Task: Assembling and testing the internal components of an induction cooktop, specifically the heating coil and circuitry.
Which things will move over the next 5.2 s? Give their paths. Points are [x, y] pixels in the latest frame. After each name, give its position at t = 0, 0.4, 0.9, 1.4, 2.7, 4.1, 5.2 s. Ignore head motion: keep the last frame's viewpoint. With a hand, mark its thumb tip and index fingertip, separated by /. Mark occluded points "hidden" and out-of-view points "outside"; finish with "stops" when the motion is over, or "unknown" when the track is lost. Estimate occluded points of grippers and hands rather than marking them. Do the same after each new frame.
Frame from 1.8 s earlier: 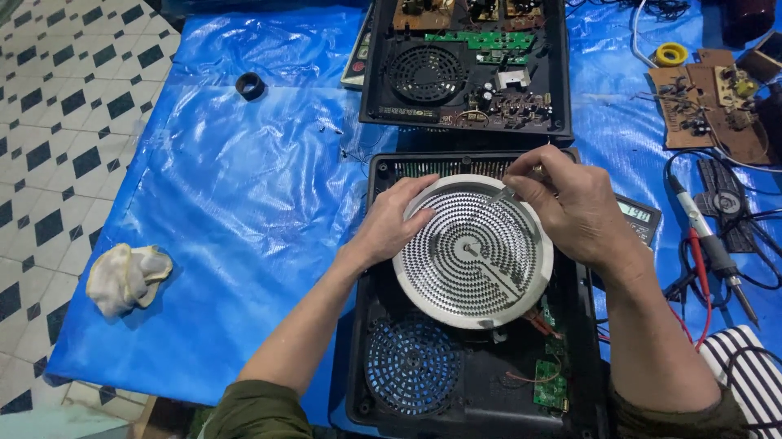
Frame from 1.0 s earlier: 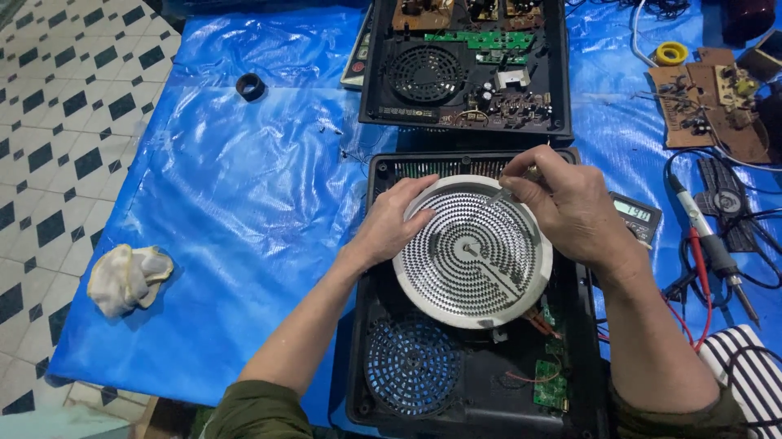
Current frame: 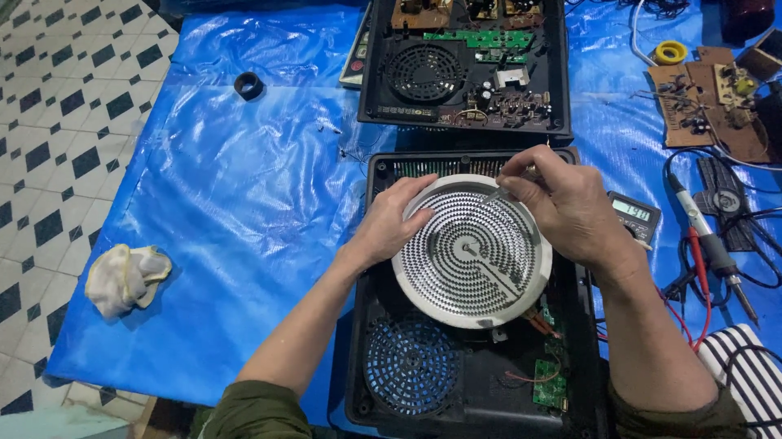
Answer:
metal tweezers: [501, 190] [501, 192] [515, 192] [512, 194] [519, 198] [524, 196] [520, 203]
right hand: [508, 182]/[506, 172] [502, 184]/[501, 176] [522, 182]/[525, 174] [519, 185]/[518, 180] [525, 187]/[524, 181] [527, 186]/[526, 183] [523, 193]/[524, 192]

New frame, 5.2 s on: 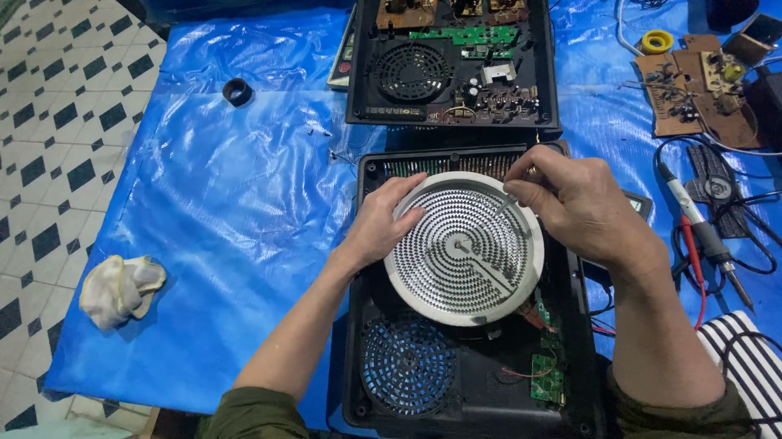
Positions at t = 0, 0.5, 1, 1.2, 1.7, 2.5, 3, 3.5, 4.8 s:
metal tweezers: [508, 199] [504, 201] [513, 197] [512, 202] [510, 206] [493, 191] [472, 193] [471, 191] [493, 186]
right hand: [510, 188]/[511, 187] [500, 193]/[506, 191] [517, 189]/[517, 185] [515, 192]/[517, 188] [508, 197]/[510, 194] [502, 187]/[500, 179] [481, 193]/[477, 183] [479, 186]/[472, 177] [499, 180]/[499, 173]

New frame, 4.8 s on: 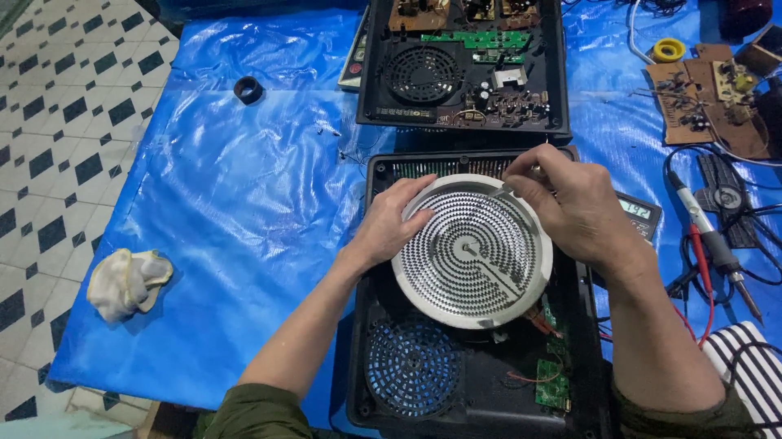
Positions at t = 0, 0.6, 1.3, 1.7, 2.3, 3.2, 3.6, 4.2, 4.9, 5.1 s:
metal tweezers: [505, 189] [509, 190] [509, 191] [510, 189] [513, 187] [517, 185] [515, 188] [516, 186] [524, 184] [518, 186]
right hand: [510, 184]/[510, 177] [513, 182]/[515, 177] [512, 185]/[515, 181] [515, 181]/[516, 177] [515, 181]/[519, 174] [524, 174]/[526, 167] [517, 183]/[523, 176] [523, 177]/[524, 171] [531, 175]/[536, 167] [520, 180]/[525, 171]

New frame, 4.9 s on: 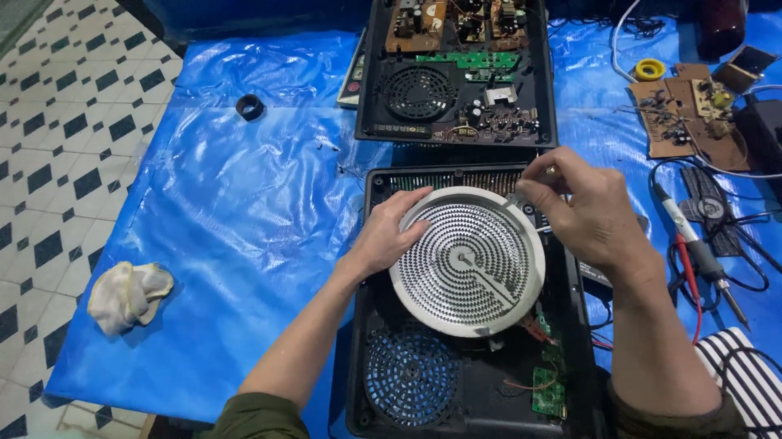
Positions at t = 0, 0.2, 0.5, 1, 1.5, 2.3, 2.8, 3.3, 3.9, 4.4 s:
right hand: [523, 188]/[527, 180] [513, 192]/[518, 184] [516, 185]/[521, 181] [518, 186]/[527, 185] [523, 197]/[528, 195] [523, 193]/[530, 185] [522, 190]/[529, 180] [518, 193]/[525, 187] [514, 194]/[519, 189] [509, 195]/[514, 190]

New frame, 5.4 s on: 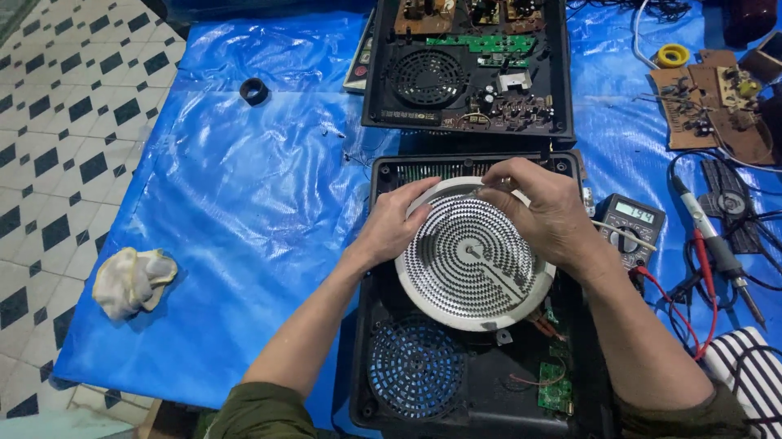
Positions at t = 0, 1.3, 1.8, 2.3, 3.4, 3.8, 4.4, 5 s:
metal tweezers: [480, 193] [464, 232] [469, 241] [517, 218] [689, 279] [716, 268] [742, 220] [737, 225]
left hand: [429, 205]/[440, 177] [436, 216]/[439, 177] [438, 214]/[439, 177] [438, 215]/[439, 174] [419, 239]/[418, 206] stops
right hand: [480, 190]/[481, 180] [468, 231]/[460, 223] [478, 244]/[474, 228] [529, 198]/[533, 195] [678, 220]/[705, 213] [723, 206]/[741, 197] outside [687, 257]/[705, 258]

